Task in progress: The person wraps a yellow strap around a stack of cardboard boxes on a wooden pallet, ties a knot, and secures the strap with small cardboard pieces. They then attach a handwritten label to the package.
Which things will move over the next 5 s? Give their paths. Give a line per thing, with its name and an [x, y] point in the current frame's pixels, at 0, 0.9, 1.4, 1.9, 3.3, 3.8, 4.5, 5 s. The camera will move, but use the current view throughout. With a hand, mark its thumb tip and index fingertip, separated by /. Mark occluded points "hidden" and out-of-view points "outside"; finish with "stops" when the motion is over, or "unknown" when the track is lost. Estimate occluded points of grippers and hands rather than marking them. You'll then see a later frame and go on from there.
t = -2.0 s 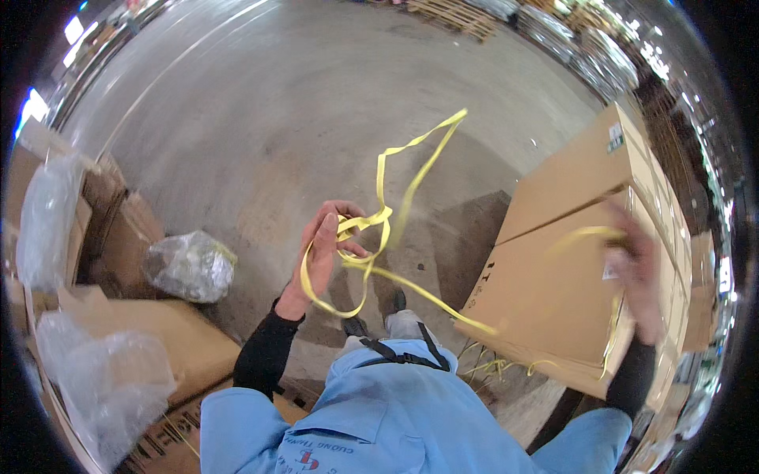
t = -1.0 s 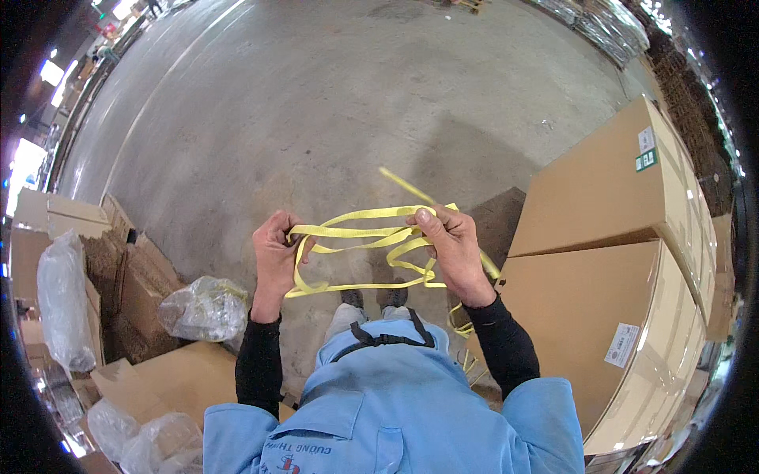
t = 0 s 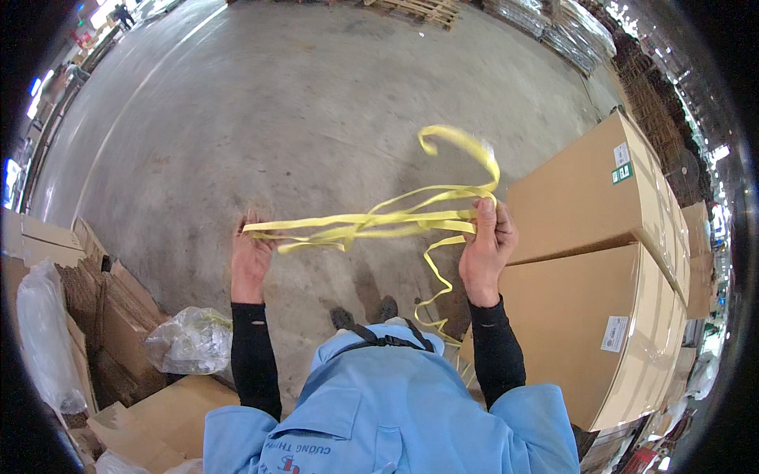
yellow plastic strap: [391, 219] [376, 243] [398, 253] [367, 332] [503, 126] [574, 135] [638, 115] [666, 160]
left hand: [250, 212]/[247, 221] [169, 246]/[181, 249] [164, 304]/[158, 304] [263, 297]/[242, 269] [498, 126]/[496, 120] [470, 14]/[470, 16] [591, 52]/[584, 54] [635, 123]/[630, 122]
right hand: [485, 203]/[472, 207] [507, 216]/[493, 221] [525, 230]/[521, 223] [410, 284]/[409, 261] [516, 130]/[519, 126] [626, 192]/[628, 200] [657, 188]/[659, 191] [681, 199]/[680, 205]

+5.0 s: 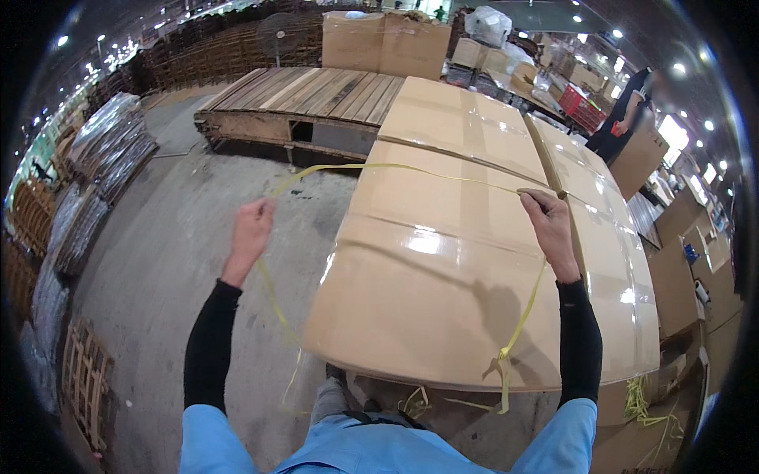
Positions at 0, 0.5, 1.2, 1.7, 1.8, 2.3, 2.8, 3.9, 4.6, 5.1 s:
yellow plastic strap: [397, 167] [435, 141] [474, 192] [500, 223] [506, 231] [546, 319] [601, 368] [679, 333] [677, 308] [658, 288]
left hand: [272, 204]/[267, 216] [367, 159]/[364, 167] [364, 222]/[364, 224] [304, 349]/[300, 354] [308, 361]/[308, 364] [379, 383]/[378, 391] [542, 405]/[538, 412] [669, 397]/[669, 399] [666, 408]/[668, 404] [639, 365]/[639, 364]
right hand: [525, 198]/[521, 194] [520, 164]/[525, 165] [539, 253]/[544, 248] [559, 312]/[559, 306] [558, 312]/[561, 311] [582, 382]/[584, 373] [626, 405]/[627, 402] [664, 329]/[662, 327] [648, 296]/[643, 294] [649, 294]/[645, 291]

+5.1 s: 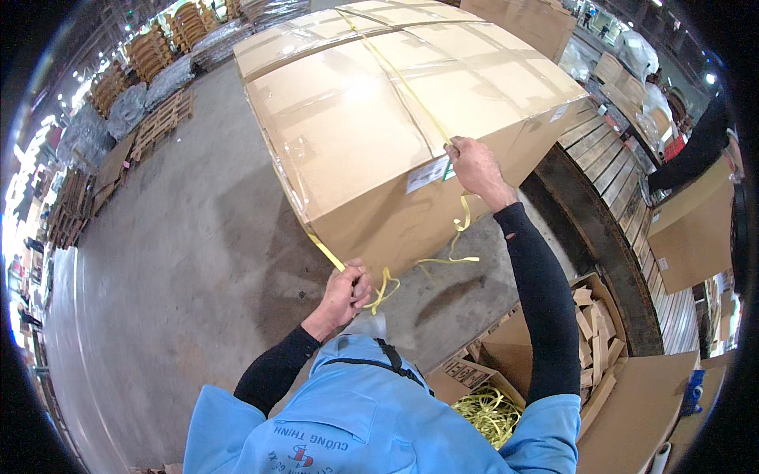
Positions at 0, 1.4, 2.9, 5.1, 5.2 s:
yellow plastic strap: [409, 92] [538, 80] [546, 64] [494, 19] [495, 19]
left hand: [361, 269]/[361, 265] [526, 152]/[529, 158] [598, 126]/[592, 130] [589, 155]/[591, 168] [590, 156]/[591, 169]
right hand: [448, 149]/[453, 153] [572, 109]/[572, 109] [594, 102]/[584, 101] [488, 29]/[490, 32] [491, 29]/[494, 33]

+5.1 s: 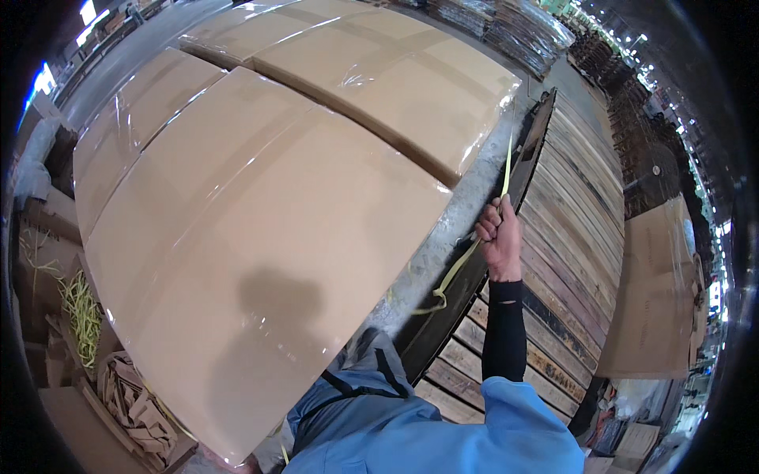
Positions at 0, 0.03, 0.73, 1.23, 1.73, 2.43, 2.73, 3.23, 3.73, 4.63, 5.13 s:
yellow plastic strap: [506, 175] [506, 176] [170, 386] [168, 388] [220, 406] [230, 404] [205, 391] [220, 367] [228, 381] [231, 393] [224, 393]
left hand: [215, 422]/[202, 418] [216, 424]/[202, 420] [211, 408]/[230, 411] [206, 430]/[221, 435] [276, 448]/[275, 437] [290, 433]/[287, 421] [299, 447]/[299, 437] [331, 454]/[331, 440] [269, 415]/[289, 424] [265, 405]/[267, 413] [264, 409]/[270, 420]
right hand: [508, 194]/[499, 202] [507, 200]/[497, 208] [437, 333]/[424, 344] [302, 440]/[292, 443] [249, 460]/[253, 455] [267, 448]/[288, 422] [241, 432]/[281, 430] [267, 422]/[289, 425] [271, 424]/[290, 425] [266, 431]/[276, 428] [263, 435]/[276, 432]

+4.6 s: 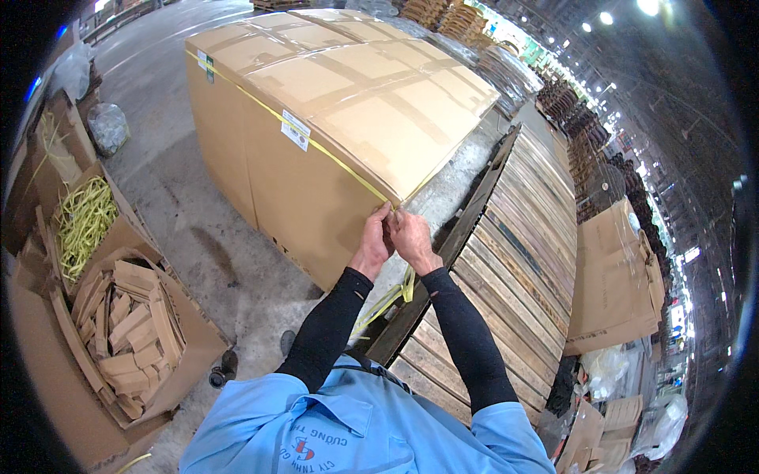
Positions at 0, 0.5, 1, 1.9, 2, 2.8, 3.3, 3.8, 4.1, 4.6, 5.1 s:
yellow plastic strap: [368, 186] [363, 184] [406, 136] [405, 90] [404, 94] [400, 106] [395, 107] [351, 88] [354, 70] [372, 85] [378, 88]
left hand: [388, 203]/[390, 208] [388, 203]/[393, 211] [421, 148]/[424, 154] [393, 78]/[394, 82] [389, 83]/[392, 87] [391, 96]/[387, 99] [396, 100]/[392, 106] [383, 100]/[380, 102] [374, 90]/[373, 90] stops
right hand: [391, 218]/[395, 221] [393, 216]/[398, 220] [431, 160]/[434, 169] [435, 109]/[434, 115] [438, 110]/[438, 114] [438, 97]/[435, 98] [451, 90]/[449, 88] [370, 89]/[360, 87] [375, 89]/[372, 86] [374, 95]/[378, 90] [379, 92]/[383, 90]

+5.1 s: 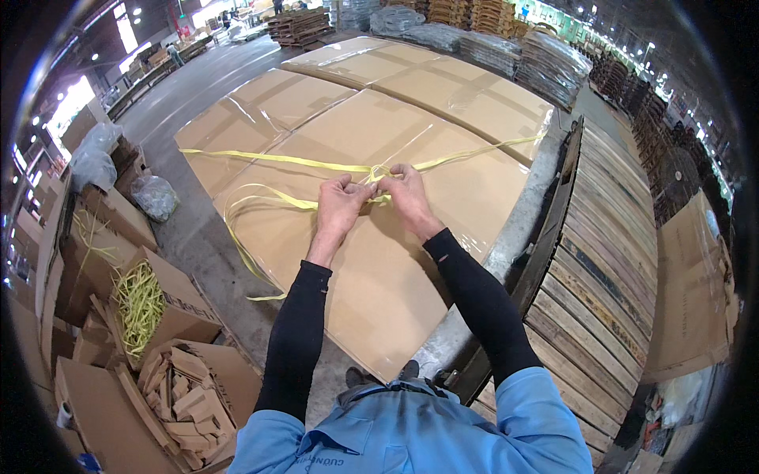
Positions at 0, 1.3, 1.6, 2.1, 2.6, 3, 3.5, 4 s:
yellow plastic strap: [375, 174] [383, 193] [380, 216] [383, 245] [387, 286] [390, 341] [384, 354] [378, 339]
left hand: [372, 185]/[362, 190] [369, 212]/[371, 204] [367, 228]/[366, 222] [372, 271]/[367, 265] [386, 274]/[394, 267] [387, 321]/[391, 317] [387, 325]/[383, 319] [370, 330]/[367, 309]
right hand: [377, 181]/[386, 171] [416, 202]/[416, 202] [418, 245]/[416, 253] [426, 290]/[426, 301] [418, 319]/[422, 332] [422, 394]/[425, 401] [403, 415]/[403, 418] [421, 388]/[417, 393]

